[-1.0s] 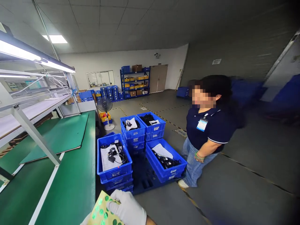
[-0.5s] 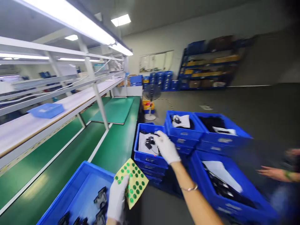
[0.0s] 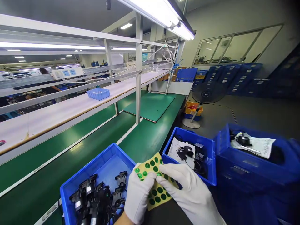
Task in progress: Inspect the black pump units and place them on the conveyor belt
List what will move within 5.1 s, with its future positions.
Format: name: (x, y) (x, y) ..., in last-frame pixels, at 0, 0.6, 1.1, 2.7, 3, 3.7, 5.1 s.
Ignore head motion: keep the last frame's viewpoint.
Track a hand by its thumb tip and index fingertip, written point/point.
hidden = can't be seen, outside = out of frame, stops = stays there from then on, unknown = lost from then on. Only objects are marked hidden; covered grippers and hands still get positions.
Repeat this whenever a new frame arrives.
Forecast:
yellow sheet of green dot stickers: (155, 180) (159, 188) (164, 197) hidden outside outside outside
left hand: (156, 170)/(152, 168) (166, 182)/(159, 185) (170, 191)/(162, 192) unknown
right hand: (162, 179)/(160, 171) (174, 188)/(172, 186) (177, 196)/(177, 188) unknown

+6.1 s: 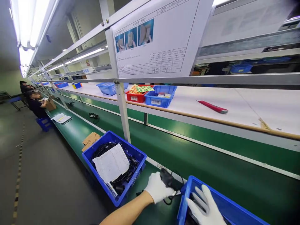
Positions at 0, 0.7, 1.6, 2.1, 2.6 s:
black pump with cable: (170, 180) (198, 192) (213, 190) (217, 193) (220, 193)
left hand: (179, 194)/(174, 189) (180, 167)/(218, 196) (205, 173)/(241, 193) (204, 173)/(242, 195) (198, 171)/(254, 209)
right hand: (190, 197)/(202, 184) (207, 185)/(216, 162) (222, 190)/(224, 203) (230, 199)/(230, 209) (238, 190)/(234, 172)

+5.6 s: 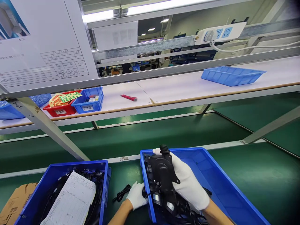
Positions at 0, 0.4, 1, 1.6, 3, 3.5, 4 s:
black pump with cable: (163, 172) (167, 163) (171, 164) (167, 162) stops
black power adapter: hidden (143, 203) (117, 173) (113, 169) stops
right hand: (157, 171)/(154, 152) (162, 163)/(160, 146) (165, 163)/(162, 147) (162, 163)/(159, 148) (160, 161)/(156, 148) stops

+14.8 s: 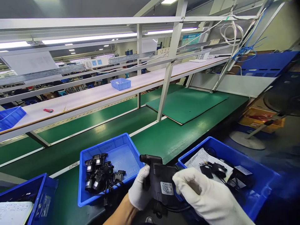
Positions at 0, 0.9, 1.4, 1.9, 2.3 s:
black pump with cable: (163, 180) (151, 178) (146, 173) (148, 166) (147, 168)
right hand: (174, 177)/(176, 187) (154, 200)/(157, 169) (150, 180)/(156, 165) (148, 172)/(159, 160) (149, 173)/(159, 164)

